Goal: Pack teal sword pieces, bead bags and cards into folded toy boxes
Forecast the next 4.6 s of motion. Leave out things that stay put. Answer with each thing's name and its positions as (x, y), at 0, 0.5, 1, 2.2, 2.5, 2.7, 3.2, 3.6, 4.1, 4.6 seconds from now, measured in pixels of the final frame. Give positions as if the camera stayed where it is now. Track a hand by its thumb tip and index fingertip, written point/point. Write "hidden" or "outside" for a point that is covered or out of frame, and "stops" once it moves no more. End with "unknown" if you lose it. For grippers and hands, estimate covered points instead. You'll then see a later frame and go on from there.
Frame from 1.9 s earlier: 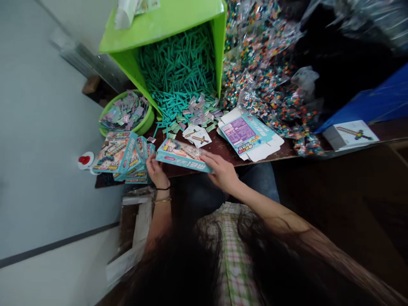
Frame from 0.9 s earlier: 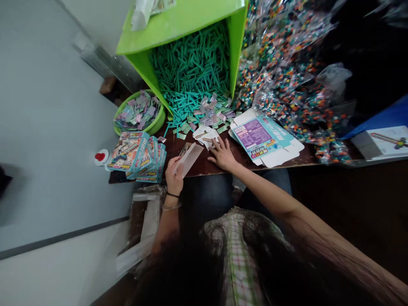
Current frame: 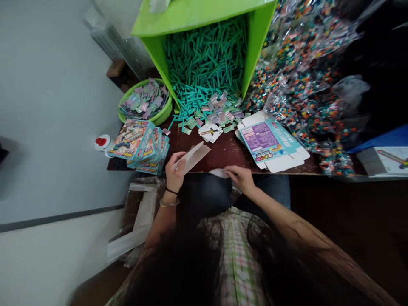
teal printed toy box: (192, 158) (184, 151) (189, 153) (197, 157) (196, 158) (196, 158) (194, 158) (187, 154) stops
white sword card: (219, 173) (189, 162) hidden hidden hidden hidden hidden hidden hidden hidden
bag of colorful beads: hidden hidden hidden hidden hidden hidden hidden (281, 110) (232, 159) (229, 156)
left hand: (185, 156)/(186, 155) (178, 153)/(180, 150) (174, 150)/(177, 146) (188, 158)/(186, 151) (185, 160)/(184, 151) (186, 159)/(185, 150) (209, 165)/(204, 156) (232, 152)/(230, 146) (240, 159)/(233, 161) (224, 142)/(231, 150)
right hand: (226, 172)/(219, 170) (191, 162)/(187, 160) (217, 139)/(218, 133) (230, 149)/(224, 150) (229, 147)/(223, 148) (221, 152)/(213, 150) (254, 136)/(252, 130) (280, 127)/(273, 128) (346, 82)/(344, 94) (247, 153)/(239, 149)

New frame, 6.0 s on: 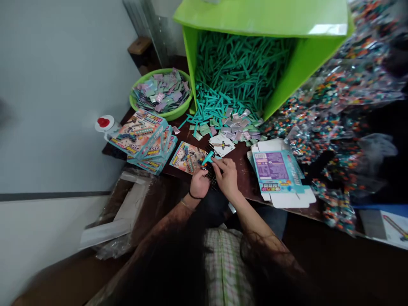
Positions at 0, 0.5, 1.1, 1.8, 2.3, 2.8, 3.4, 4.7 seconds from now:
teal printed toy box: (189, 159) (189, 159) (189, 159) (195, 159) (197, 158) (205, 162) (213, 156) (223, 165)
bag of colorful beads: (208, 173) (226, 183) (226, 181) (243, 171) (222, 177) (225, 173) (228, 167) (230, 170)
black grid plate: (210, 167) (226, 165) (226, 166) (251, 178) (230, 178) (227, 171) hidden hidden
teal sword piece: (208, 158) (222, 170) (221, 170) (244, 176) (227, 175) (227, 163) hidden hidden
left hand: (207, 167)/(206, 160) (227, 171)/(227, 169) (226, 172)/(222, 167) (213, 181)/(213, 163) (217, 174)/(216, 163) (224, 175)/(225, 165) (215, 161)/(212, 159) unknown
right hand: (212, 165)/(208, 160) (226, 179)/(226, 166) (229, 178)/(227, 180) (250, 183)/(253, 172) (234, 179)/(230, 169) (231, 166)/(228, 166) (231, 166)/(231, 155) (251, 171)/(239, 156)

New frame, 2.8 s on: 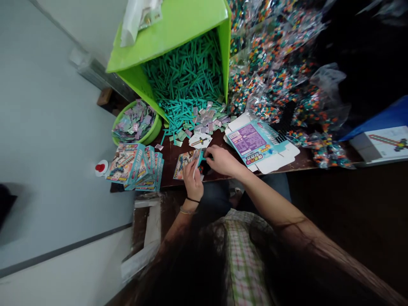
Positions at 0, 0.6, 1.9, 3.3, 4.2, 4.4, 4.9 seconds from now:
teal printed toy box: (189, 164) (192, 156) (203, 159) (210, 167) (215, 164) (214, 163) (212, 162)
bag of colorful beads: (203, 166) (195, 160) (203, 161) hidden hidden hidden hidden
left hand: (197, 167)/(199, 160) (180, 160)/(186, 159) unknown
right hand: (206, 158)/(204, 159) (197, 158)/(193, 149) (215, 155)/(208, 146) (209, 162)/(201, 161) (227, 163)/(218, 159) (225, 164)/(215, 159) (216, 164)/(204, 161)

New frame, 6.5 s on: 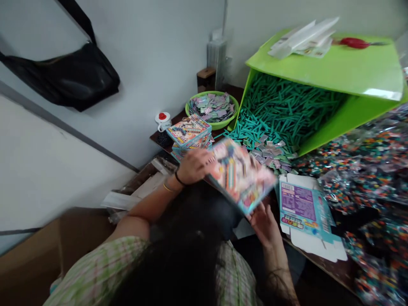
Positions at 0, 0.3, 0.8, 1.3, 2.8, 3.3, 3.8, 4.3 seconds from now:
teal printed toy box: (239, 176) (188, 123) stops
teal printed toy box: (307, 215) (307, 215) (307, 215) (307, 215) (307, 215) (307, 215) (307, 215) (307, 207)
left hand: (208, 168)/(215, 165) (194, 136)/(189, 125) (156, 105)/(163, 111) (179, 123)/(182, 133) unknown
right hand: (266, 204)/(251, 198) (254, 210)/(247, 205) (247, 208)/(239, 203) (178, 159)/(188, 147) (198, 160)/(195, 159) (235, 196)/(227, 194) (241, 209)/(230, 206) (275, 214)/(290, 204)

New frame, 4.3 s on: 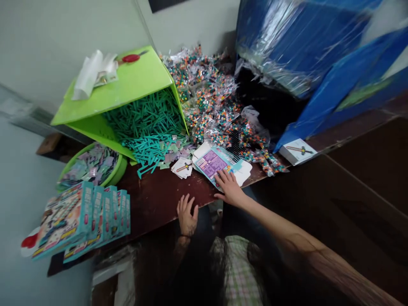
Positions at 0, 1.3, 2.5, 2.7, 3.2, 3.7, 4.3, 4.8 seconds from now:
teal printed toy box: (219, 166) (201, 246) (190, 239) (188, 240) (192, 256) (160, 205) (161, 212) (148, 225)
white sword card: hidden (179, 178) (179, 178) (179, 178) (179, 178) (179, 178) (192, 195) (190, 194)
left hand: (195, 204)/(194, 198) (183, 237)/(179, 222) (163, 236)/(171, 219) (161, 240)/(171, 219) (170, 243)/(178, 233) (113, 242)/(114, 229) (179, 224)/(179, 209) (142, 240)/(148, 222)
right hand: (214, 191)/(212, 175) (210, 233)/(208, 212) (177, 238)/(178, 230) (173, 238)/(176, 233) (190, 230)/(183, 225) (185, 226)/(168, 215) (200, 208)/(196, 195) (199, 195)/(193, 194)

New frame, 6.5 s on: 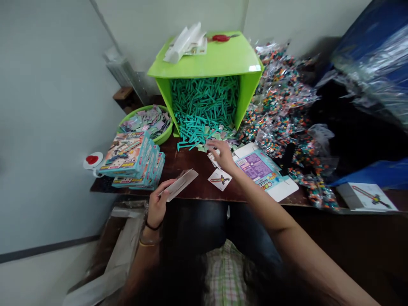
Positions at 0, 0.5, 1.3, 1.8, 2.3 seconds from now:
teal printed toy box: (179, 184) (181, 178) (187, 173) stops
black grid plate: (288, 156) (288, 156) (229, 161) (227, 183) hidden
bag of colorful beads: hidden hidden hidden (230, 174) (200, 183)
left hand: (168, 187)/(175, 182) (172, 177)/(176, 175) (227, 179)/(228, 172) (223, 173)/(232, 179) (196, 180)/(198, 180)
right hand: (207, 150)/(206, 149) (198, 165)/(195, 166) (230, 163)/(233, 148) (232, 183)/(225, 180) (213, 142)/(208, 139)

